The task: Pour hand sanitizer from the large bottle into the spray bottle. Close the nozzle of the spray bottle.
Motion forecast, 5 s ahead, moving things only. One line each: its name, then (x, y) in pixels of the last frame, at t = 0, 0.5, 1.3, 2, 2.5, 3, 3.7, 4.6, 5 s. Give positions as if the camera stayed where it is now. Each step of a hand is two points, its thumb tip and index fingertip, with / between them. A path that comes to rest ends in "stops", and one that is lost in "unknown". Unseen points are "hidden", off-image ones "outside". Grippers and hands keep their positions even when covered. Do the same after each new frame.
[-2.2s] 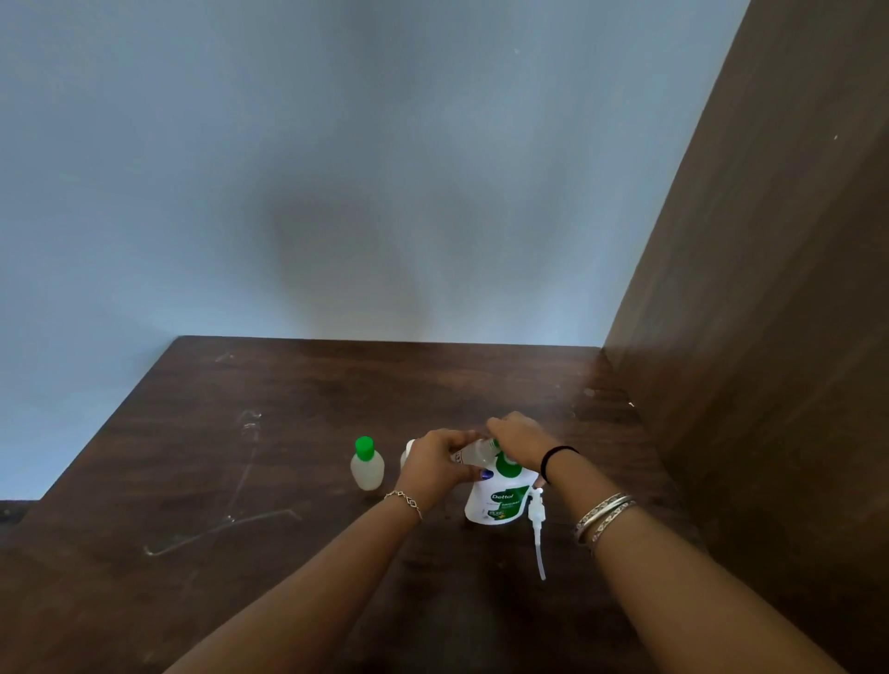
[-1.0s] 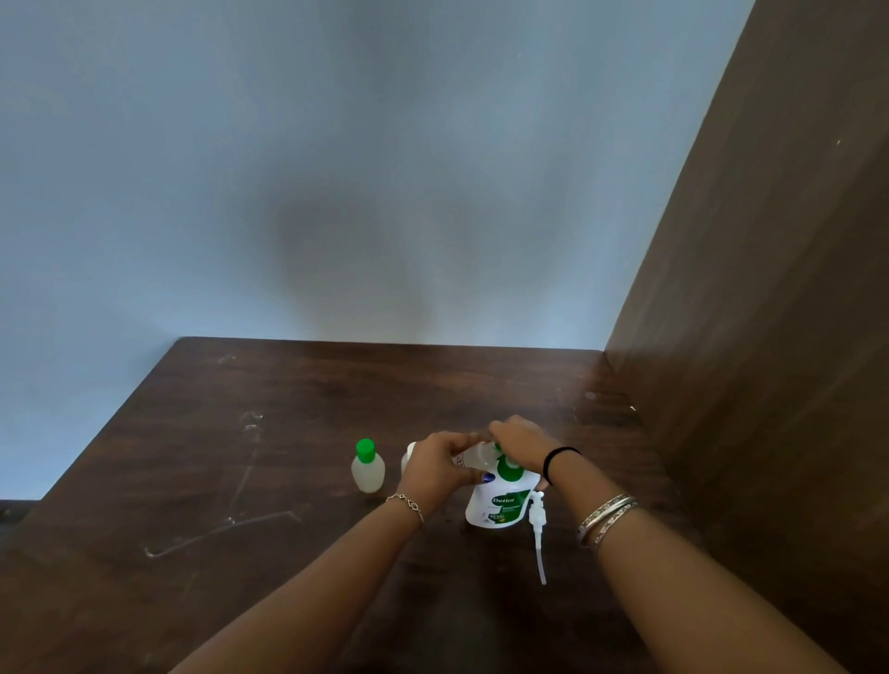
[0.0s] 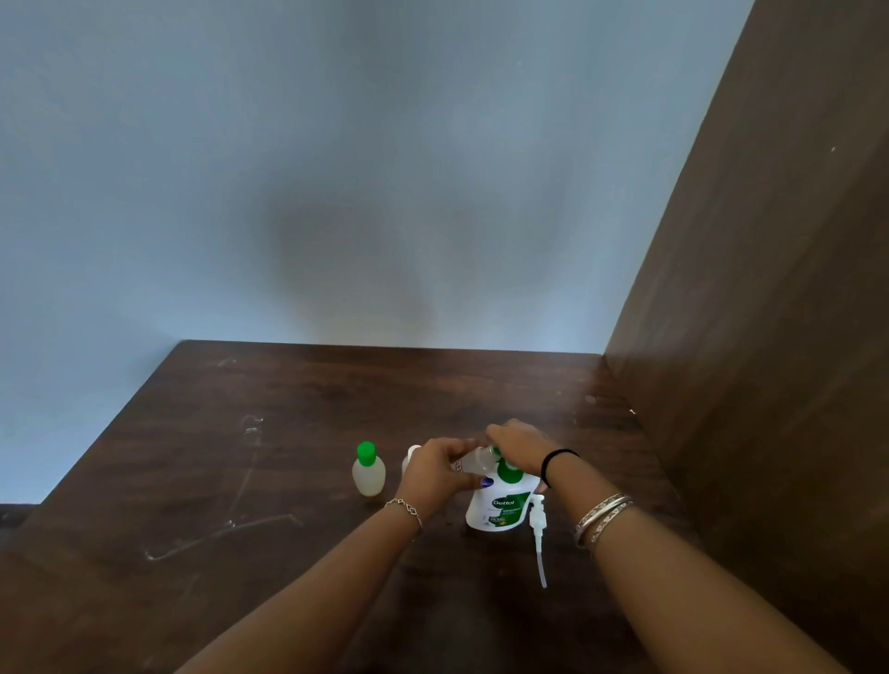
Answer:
small clear spray bottle: (471, 463) (471, 461) (471, 464) (464, 473) (470, 474) (480, 483) (437, 433) (411, 422) (419, 419)
white pump nozzle with tube: (538, 520) (538, 520) (538, 520) (538, 520) (538, 520) (551, 524) (468, 319) (412, 380) (420, 374)
left hand: (484, 480)/(473, 439) (486, 479)/(475, 438) (485, 481)/(472, 440) (475, 484)/(467, 448) (479, 483)/(474, 446) (491, 492)/(487, 454) (451, 438)/(441, 399) (426, 426)/(417, 391) (435, 418)/(423, 383)
right hand: (492, 432)/(499, 451) (492, 429)/(500, 450) (493, 433)/(500, 452) (506, 404)/(489, 445) (536, 509)/(552, 517) (537, 512)/(550, 516) (468, 317)/(466, 304) (414, 381)/(405, 364) (419, 371)/(417, 338)

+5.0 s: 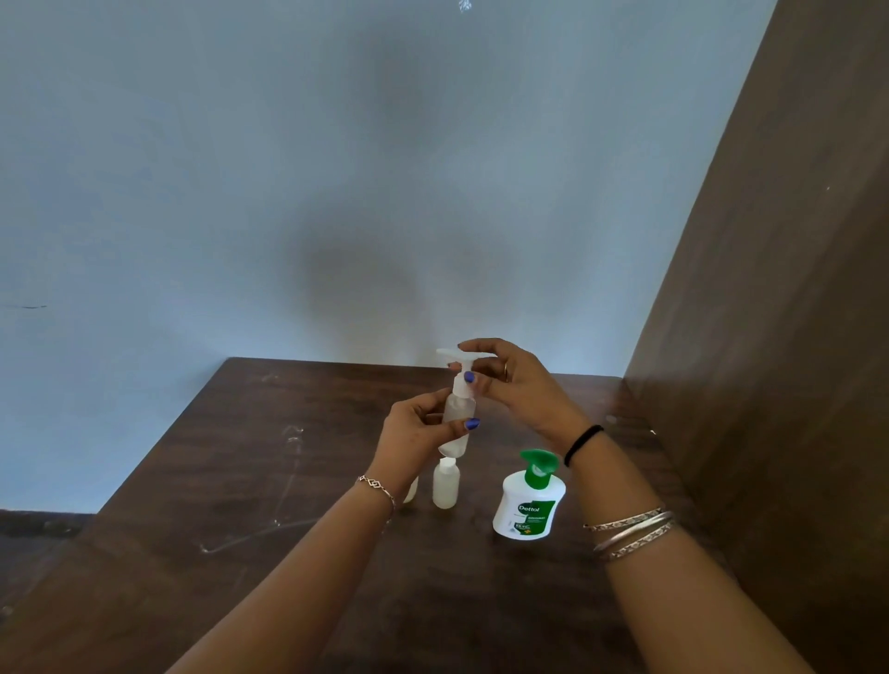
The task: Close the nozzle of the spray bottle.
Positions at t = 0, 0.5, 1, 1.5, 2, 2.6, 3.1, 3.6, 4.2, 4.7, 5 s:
small clear spray bottle: (457, 424) (460, 429) (468, 420) (469, 413) (477, 416) (476, 419) (477, 415) (475, 415) (476, 416) (471, 419) (477, 432)
white pump nozzle with tube: (463, 379) (463, 381) (480, 370) (482, 361) (484, 361) (489, 366) (488, 365) (483, 363) (484, 365) (481, 371) (484, 384)
left hand: (472, 422)/(460, 392) (473, 424)/(464, 395) (477, 415)/(475, 384) (480, 407)/(472, 375) (485, 404)/(489, 384) (486, 411)/(485, 382) (486, 408)/(486, 400) (491, 410)/(487, 389) (489, 410)/(485, 393) (489, 415)/(483, 391) (505, 434)/(507, 413)
right hand: (459, 379)/(457, 351) (460, 381)/(472, 351) (471, 373)/(490, 338) (467, 365)/(479, 314) (478, 357)/(488, 315) (469, 383)/(495, 324) (455, 373)/(500, 327) (455, 376)/(461, 344) (463, 377)/(460, 361) (465, 380)/(454, 374) (467, 390)/(448, 385)

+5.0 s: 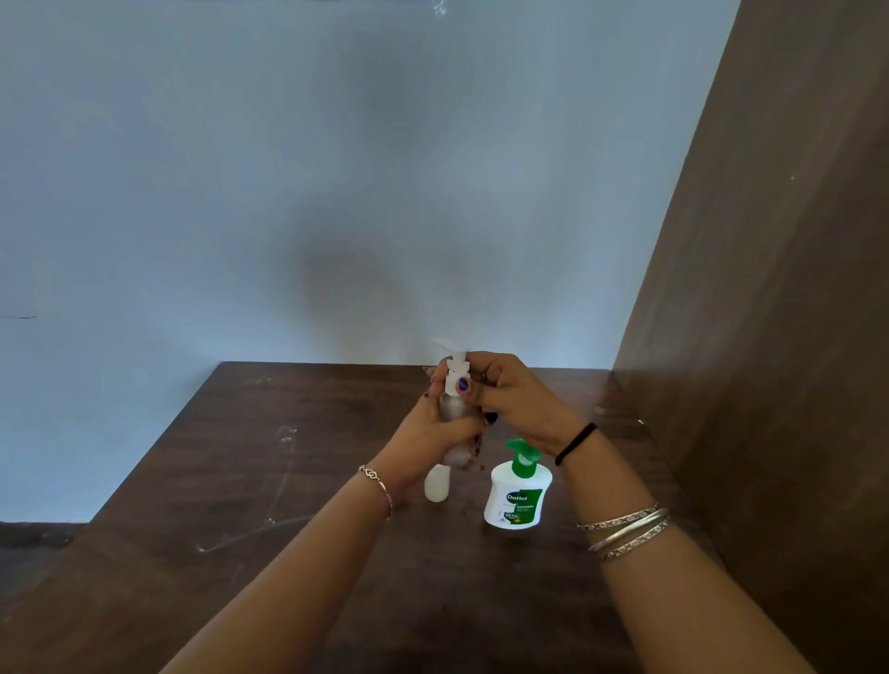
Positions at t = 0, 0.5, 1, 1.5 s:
small clear spray bottle: (458, 421) (447, 419) (434, 429) (410, 479)
white pump nozzle with tube: (457, 371) (451, 376) (437, 392) (416, 439)
left hand: (486, 423)/(487, 402) (467, 410)/(471, 414) (456, 412)/(441, 392) (386, 496)/(378, 461)
right hand: (446, 380)/(427, 376) (435, 383)/(425, 377) (428, 403)/(417, 389) (403, 459)/(409, 435)

